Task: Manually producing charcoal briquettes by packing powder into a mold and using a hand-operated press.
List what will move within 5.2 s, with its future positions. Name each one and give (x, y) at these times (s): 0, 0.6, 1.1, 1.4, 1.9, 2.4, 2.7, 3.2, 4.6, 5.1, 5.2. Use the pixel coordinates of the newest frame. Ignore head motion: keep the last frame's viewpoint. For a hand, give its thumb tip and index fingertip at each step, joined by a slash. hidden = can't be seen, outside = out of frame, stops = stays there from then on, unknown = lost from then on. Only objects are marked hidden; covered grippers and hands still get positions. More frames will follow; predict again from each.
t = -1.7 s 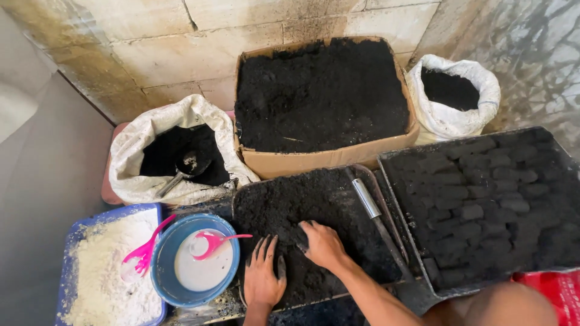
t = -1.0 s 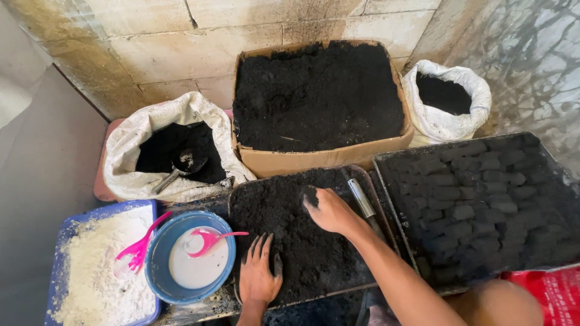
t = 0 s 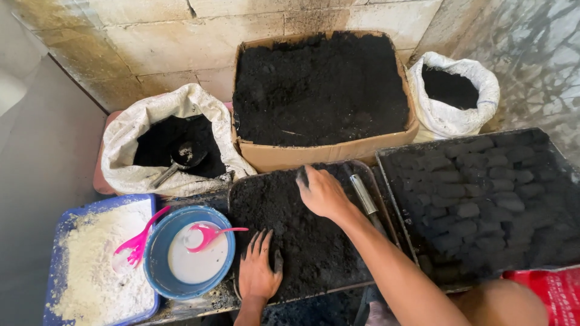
damp black charcoal mixture: (295, 226) (289, 225) (291, 230) (294, 226) (297, 223) (300, 225) (306, 234) (310, 245) (298, 232) (288, 223) (286, 223)
left hand: (280, 255)/(271, 230) (277, 256)/(270, 230) (284, 255)/(269, 230) (296, 257)/(274, 221) (277, 248)/(287, 231) (278, 235)/(282, 208) (282, 221)/(280, 204) (269, 196)/(270, 173) (291, 261)/(273, 230) (280, 260)/(272, 233) (279, 260)/(272, 236)
right hand: (299, 180)/(306, 188) (278, 236)/(274, 215) (303, 237)/(309, 214) (304, 267)/(316, 220) (322, 257)/(316, 234) (332, 220)/(328, 193) (329, 195)/(333, 186) (336, 187)/(333, 180) (293, 231)/(298, 189) (287, 243)/(281, 215) (300, 240)/(285, 217)

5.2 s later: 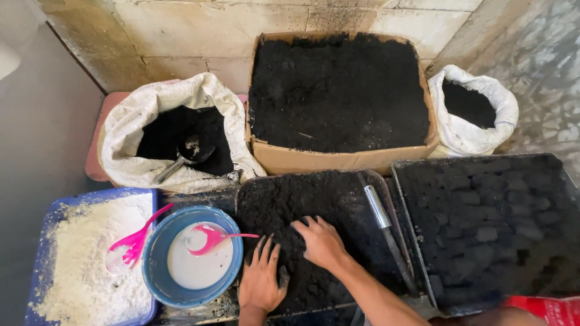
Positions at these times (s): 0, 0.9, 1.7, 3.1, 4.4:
right hand: (308, 249)/(294, 224) (333, 206)/(332, 204) (323, 238)/(332, 214) (335, 214)/(333, 194) (327, 216)/(329, 230)

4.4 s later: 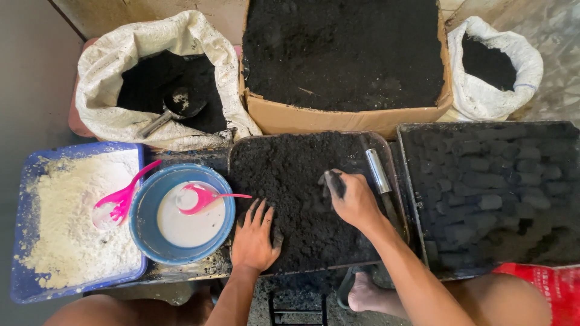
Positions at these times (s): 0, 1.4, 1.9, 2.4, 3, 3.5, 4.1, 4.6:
damp black charcoal mixture: (297, 199) (314, 197) (314, 201) (312, 199) (310, 199) (303, 198) stops
left hand: (280, 233)/(271, 207) (313, 210)/(314, 181) (307, 189)/(300, 164) (282, 186)/(292, 157) (282, 184)/(293, 160) (280, 216)/(294, 179) (297, 185)/(302, 145) (305, 229)/(282, 185)
right hand: (326, 177)/(327, 193) (309, 226)/(326, 188) (314, 219)/(329, 190) (316, 214)/(329, 191) (314, 213)/(328, 190) (307, 219)/(322, 186) (312, 213)/(323, 187) (308, 219)/(327, 184)

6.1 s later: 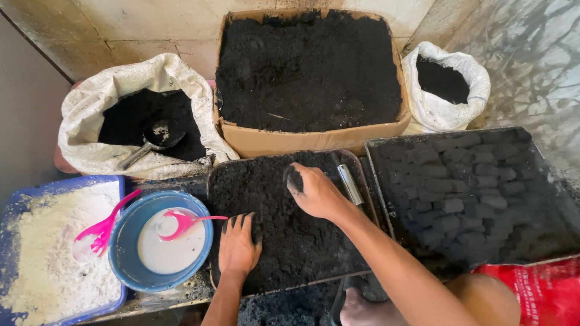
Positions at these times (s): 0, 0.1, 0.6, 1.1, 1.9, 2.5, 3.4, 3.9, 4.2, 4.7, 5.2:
damp black charcoal mixture: (281, 219) (280, 217) (274, 219) (274, 217) (287, 227) (296, 237) (289, 234) (287, 232) (285, 227) (274, 215) (277, 215)
left hand: (259, 236)/(253, 214) (259, 236)/(253, 214) (259, 236)/(253, 214) (275, 238)/(267, 207) (268, 215)/(265, 190) (269, 206)/(269, 168) (258, 189)/(265, 163) (266, 193)/(266, 170) (272, 215)/(269, 191) (263, 249)/(259, 206) (265, 227)/(261, 209)
right hand: (290, 185)/(287, 175) (288, 191)/(285, 177) (276, 195)/(275, 173) (271, 249)/(271, 209) (304, 192)/(303, 179) (322, 180)/(321, 166) (317, 184)/(317, 174) (322, 205)/(310, 183) (299, 210)/(298, 207) (275, 257)/(273, 196) (292, 219)/(287, 193)

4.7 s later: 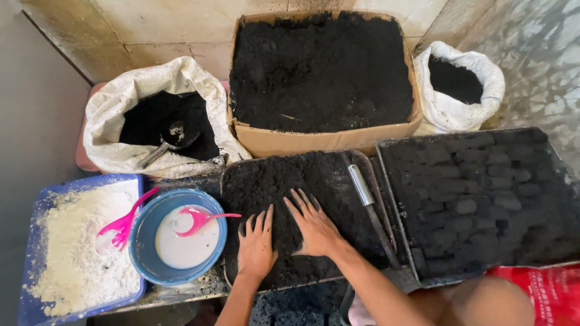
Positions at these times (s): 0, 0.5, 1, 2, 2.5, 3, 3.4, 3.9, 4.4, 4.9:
damp black charcoal mixture: (285, 216) (288, 215) (293, 224) (296, 229) (295, 220) (297, 218) (291, 214) (289, 215) (296, 225) (293, 224)
left hand: (275, 248)/(271, 207) (277, 227)/(273, 209) (267, 208)/(271, 196) (266, 215)/(269, 178) (273, 222)/(279, 187) (275, 223)/(280, 191) (288, 227)/(285, 193) (279, 235)/(278, 209) (278, 211)/(275, 201) (267, 198)/(269, 180)
right hand: (287, 256)/(285, 197) (304, 220)/(299, 194) (320, 192)/(320, 184) (319, 213)/(311, 190) (315, 217)/(318, 205) (309, 223)/(321, 206) (283, 236)/(290, 192) (299, 229)/(295, 200) (313, 194)/(312, 183) (319, 189)/(317, 175)

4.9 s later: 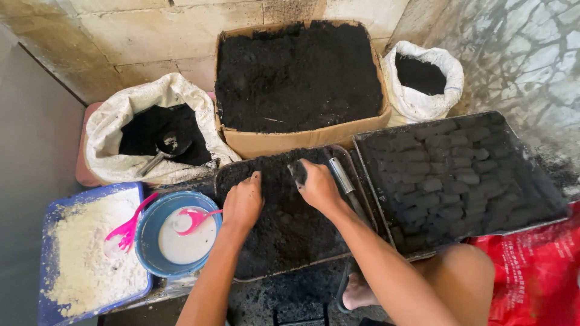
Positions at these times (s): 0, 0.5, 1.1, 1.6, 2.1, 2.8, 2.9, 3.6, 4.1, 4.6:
damp black charcoal mixture: (281, 213) (279, 212) (277, 203) (268, 203) (268, 199) (262, 197) (263, 198) (267, 203) stops
left hand: (256, 192)/(257, 176) (256, 205)/(264, 174) (269, 228)/(252, 202) (269, 230)/(253, 206) (269, 232)/(254, 214) stops
right hand: (301, 179)/(299, 167) (302, 187)/(294, 171) (298, 225)/(314, 183) (269, 233)/(274, 191) (284, 201)/(283, 184) (282, 192)/(274, 177) (280, 188)/(278, 181) (286, 187)/(291, 200) (286, 199)/(282, 180) (288, 193)/(283, 186)

